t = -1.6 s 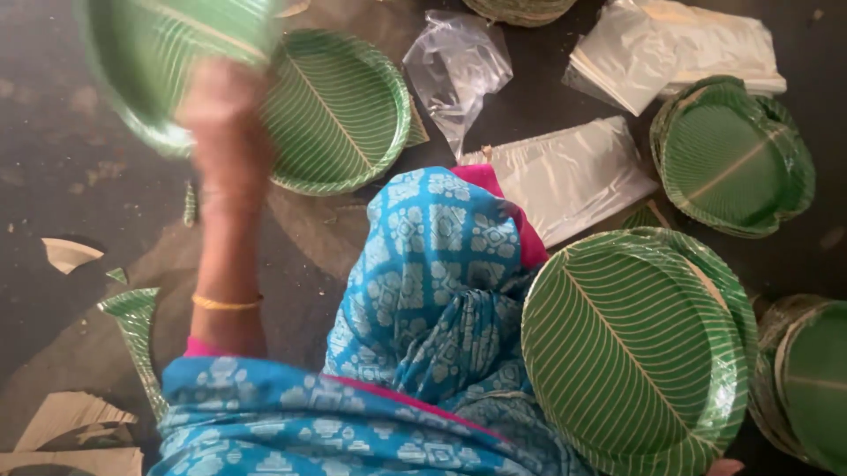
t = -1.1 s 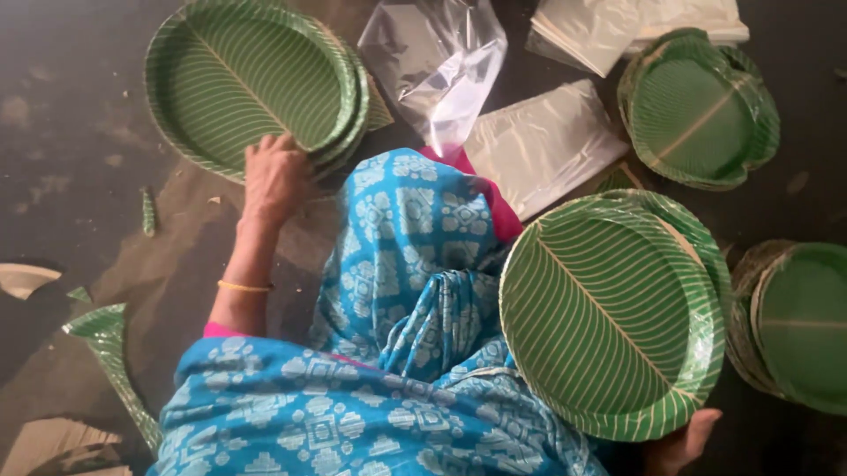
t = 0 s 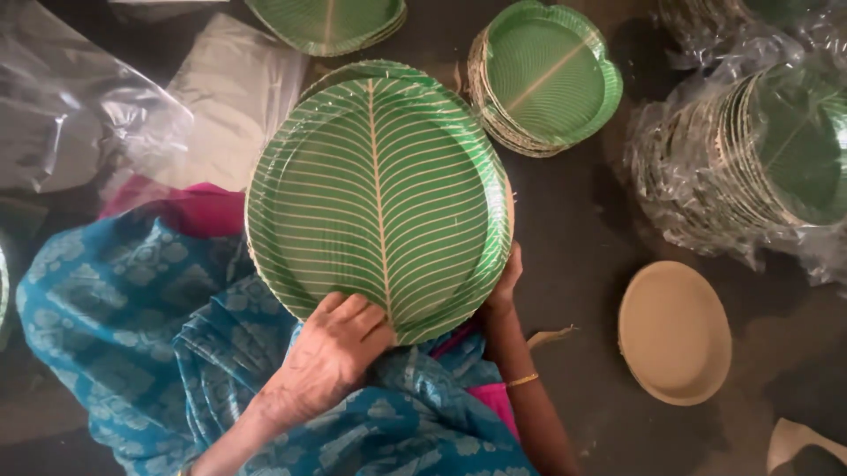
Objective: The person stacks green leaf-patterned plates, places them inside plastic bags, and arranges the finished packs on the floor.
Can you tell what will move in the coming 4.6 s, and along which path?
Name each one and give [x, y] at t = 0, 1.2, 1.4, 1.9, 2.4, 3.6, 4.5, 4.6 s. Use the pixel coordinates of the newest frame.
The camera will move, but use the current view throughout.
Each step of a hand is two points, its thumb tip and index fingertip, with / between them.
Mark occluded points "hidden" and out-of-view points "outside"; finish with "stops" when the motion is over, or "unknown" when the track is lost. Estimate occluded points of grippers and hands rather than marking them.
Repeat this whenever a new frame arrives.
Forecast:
stack of green leaf-patterned plates: [380, 201] [289, 189] [267, 200] [257, 202] [253, 200] [268, 196] [240, 190] [244, 192]
left hand: [377, 356]/[387, 338] [221, 274]/[230, 252] [84, 304]/[90, 263] [261, 270]/[263, 245] [265, 279]/[273, 254] [6, 351]/[1, 352] [264, 278]/[253, 276] [266, 279]/[255, 280]
right hand: [518, 246]/[488, 236] [294, 269]/[312, 180] [267, 303]/[295, 194] [257, 335]/[286, 213] [265, 324]/[292, 210] [303, 292]/[312, 206] [273, 342]/[293, 224] [274, 326]/[296, 228]

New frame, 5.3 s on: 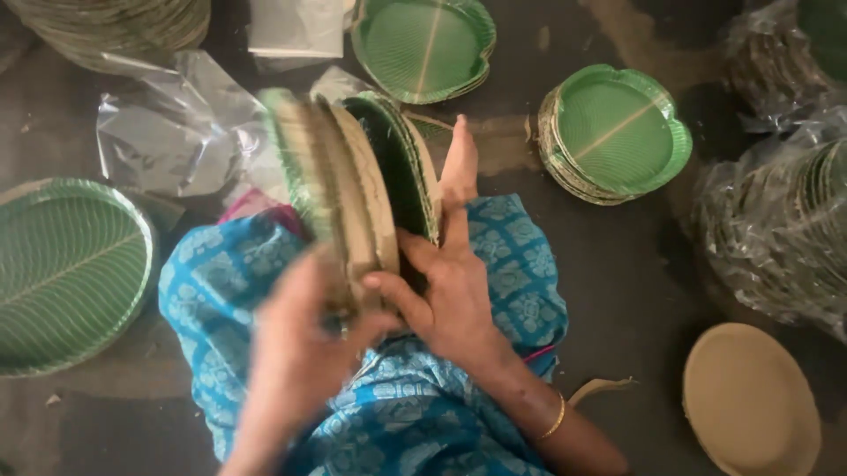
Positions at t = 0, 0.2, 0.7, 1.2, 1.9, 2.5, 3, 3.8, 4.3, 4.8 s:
stack of green leaf-patterned plates: [360, 196] [393, 202] [535, 254] [526, 254] [513, 265] [531, 275] [527, 280] [528, 280] [530, 292] [523, 273]
clear plastic bag: [179, 130] [179, 130] [179, 130] [179, 130] [179, 130] [179, 130] [179, 130] [179, 130] [230, 150] [413, 225]
left hand: [379, 311]/[341, 259] [389, 280]/[360, 247] [451, 309]/[478, 296] [466, 230]/[452, 204] [465, 257]/[461, 228] [502, 224]/[452, 120] [437, 234]/[432, 238] [277, 164]/[274, 143] [338, 148]/[345, 116] [531, 354]/[540, 346]
right hand: [373, 273]/[393, 226] [435, 260]/[444, 208] [665, 269]/[624, 252] [616, 286]/[608, 276] [579, 303]/[585, 275] [468, 292]/[515, 233] [441, 306]/[457, 246] [443, 309]/[482, 246] [460, 298]/[488, 245] [502, 286]/[516, 234]

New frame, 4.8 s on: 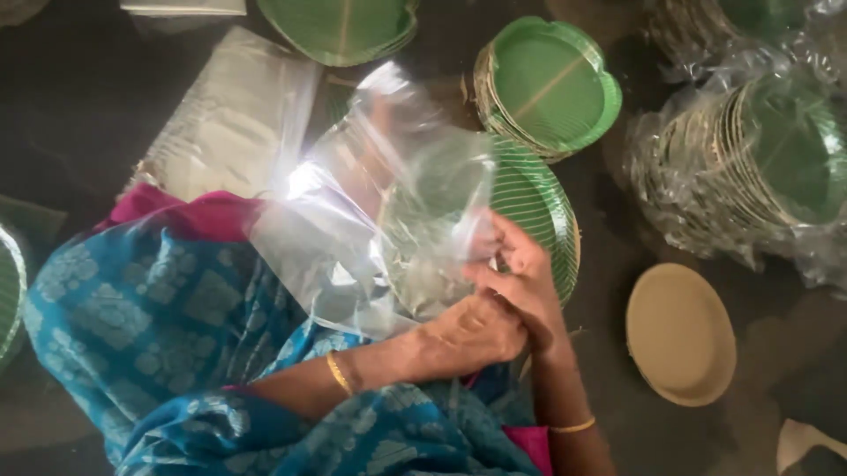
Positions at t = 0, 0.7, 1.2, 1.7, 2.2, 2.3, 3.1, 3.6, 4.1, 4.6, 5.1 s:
clear plastic bag: [377, 212] [428, 223] [437, 216] [420, 232] [427, 244] [427, 247] [425, 262] [420, 275] [448, 247] [390, 222] [388, 230]
left hand: [501, 330]/[508, 321] [325, 155]/[330, 154] [284, 159]/[286, 154] [286, 175]/[285, 166] [301, 210]/[300, 184] [309, 214]/[315, 174] [301, 272]/[338, 208] [350, 157]/[353, 140] [341, 165]/[339, 153] [267, 134]/[258, 135] [247, 157]/[248, 166]
right hand: [470, 266]/[479, 211] [623, 242]/[570, 208] [568, 231]/[561, 226] [512, 285]/[506, 273] [519, 277]/[516, 263] [552, 260]/[548, 244] [524, 328]/[519, 287] [530, 366]/[495, 289] [550, 315]/[551, 280] [514, 279]/[501, 248] [441, 263]/[457, 281]

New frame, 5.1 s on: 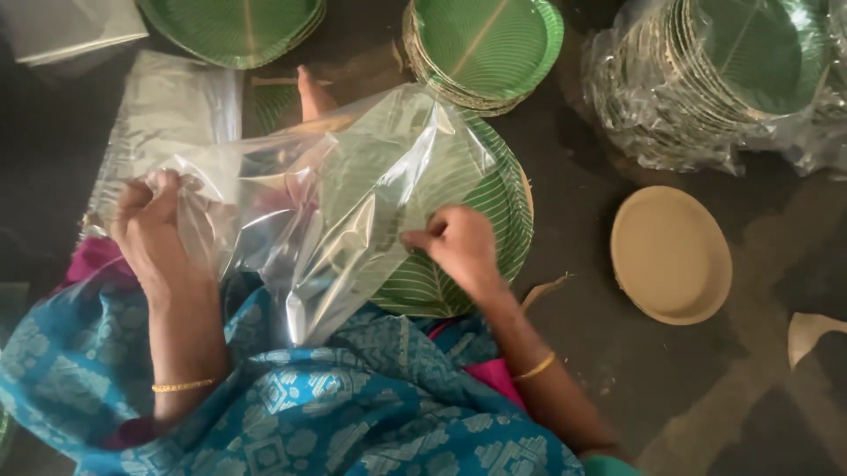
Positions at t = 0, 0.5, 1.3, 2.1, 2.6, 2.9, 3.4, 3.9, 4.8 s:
clear plastic bag: [337, 212] [307, 154] [313, 223] [371, 213] [372, 211] [378, 214] [378, 221] [380, 219] [379, 207]
clear plastic bag: hidden hidden [190, 40] [248, 264] [251, 264] [262, 261] [188, 188] [181, 154] [133, 196]
left hand: [169, 176]/[172, 185] [172, 75]/[211, 49] [129, 236]/[156, 229] [409, 244]/[398, 222] [396, 256]/[398, 239] [408, 256]/[400, 249] [173, 186]/[190, 170] [152, 215]/[169, 209] [422, 251]/[414, 247]
right hand: [408, 229]/[431, 242] [429, 197]/[424, 246] [462, 178]/[410, 192] [410, 224]/[415, 230] [406, 229]/[419, 243] [409, 226]/[410, 242] [465, 214]/[466, 225] [447, 231]/[449, 225] [430, 225]/[433, 238]

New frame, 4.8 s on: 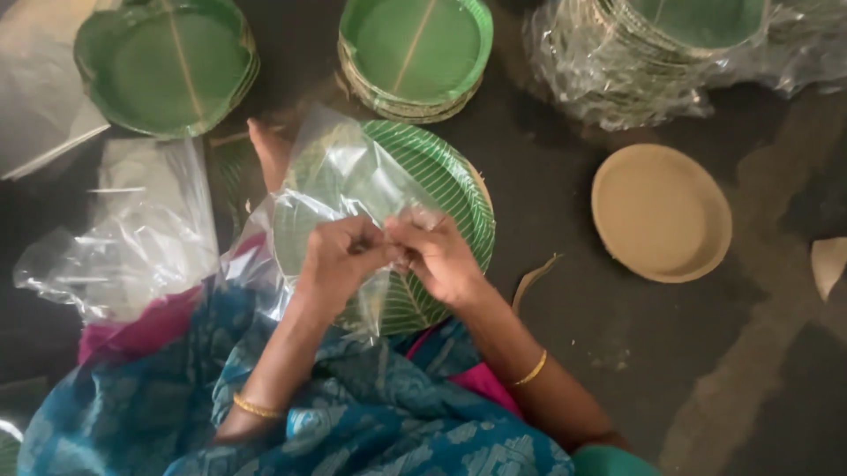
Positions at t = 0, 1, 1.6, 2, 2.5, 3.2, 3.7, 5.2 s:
clear plastic bag: [337, 218] [353, 214] [341, 233] [340, 224] [358, 223] [323, 185] [316, 103] [332, 130]
left hand: [391, 252]/[383, 250] [429, 270]/[409, 248] [419, 270]/[397, 273] [422, 260]/[407, 266] [316, 224]/[270, 144] [255, 214]/[255, 197] [202, 175]/[194, 150] [302, 205]/[295, 205]
right hand: [390, 225]/[395, 237] [432, 220]/[430, 235] [445, 218]/[420, 184] [436, 250]/[430, 224] [455, 230]/[458, 231] [419, 230]/[402, 235] [444, 119]/[427, 36] [463, 156]/[419, 107]

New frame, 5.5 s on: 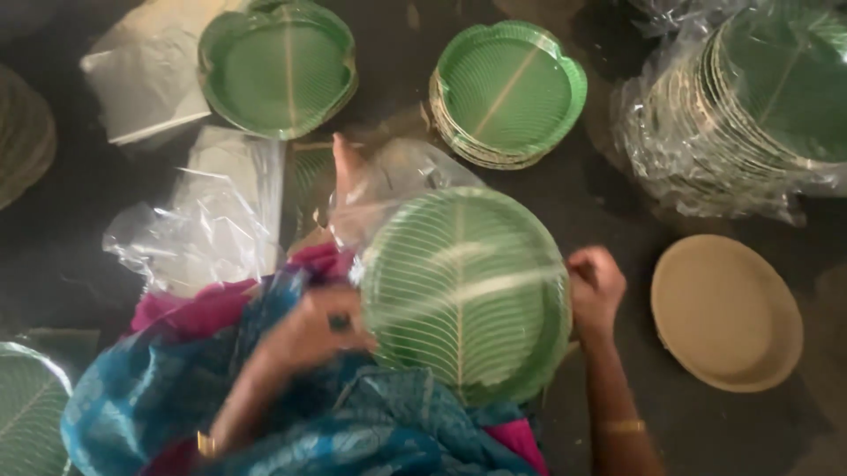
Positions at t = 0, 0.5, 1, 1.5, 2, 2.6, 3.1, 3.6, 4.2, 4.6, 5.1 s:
stack of green leaf-patterned plates: [464, 294] [493, 207] [517, 239] [750, 52] hidden hidden hidden hidden hidden hidden hidden
few green leaf-patterned plates: [32, 413] [32, 413] [32, 413] [32, 413] [32, 413] [71, 397] outside [352, 239] [346, 248] [348, 251] [345, 266]
clear plastic bag: [443, 231] [490, 201] [497, 232] [700, 58] hidden hidden hidden hidden hidden hidden hidden
left hand: [368, 343]/[356, 331] [359, 191]/[353, 198] [358, 279]/[362, 274] [287, 161]/[314, 161] [172, 349]/[168, 348] [117, 403]/[118, 406] outside [336, 287]/[346, 278] [338, 279]/[347, 273] [326, 283]/[330, 259] [327, 294]/[334, 279]
right hand: [569, 266]/[572, 263] [634, 205]/[641, 207] [563, 289]/[568, 275] [790, 142]/[760, 148] [439, 239]/[415, 238] [413, 294]/[401, 292] [346, 301]/[328, 273] [385, 240]/[314, 189] [401, 253]/[314, 208] [389, 270]/[320, 210] [342, 285]/[341, 222]

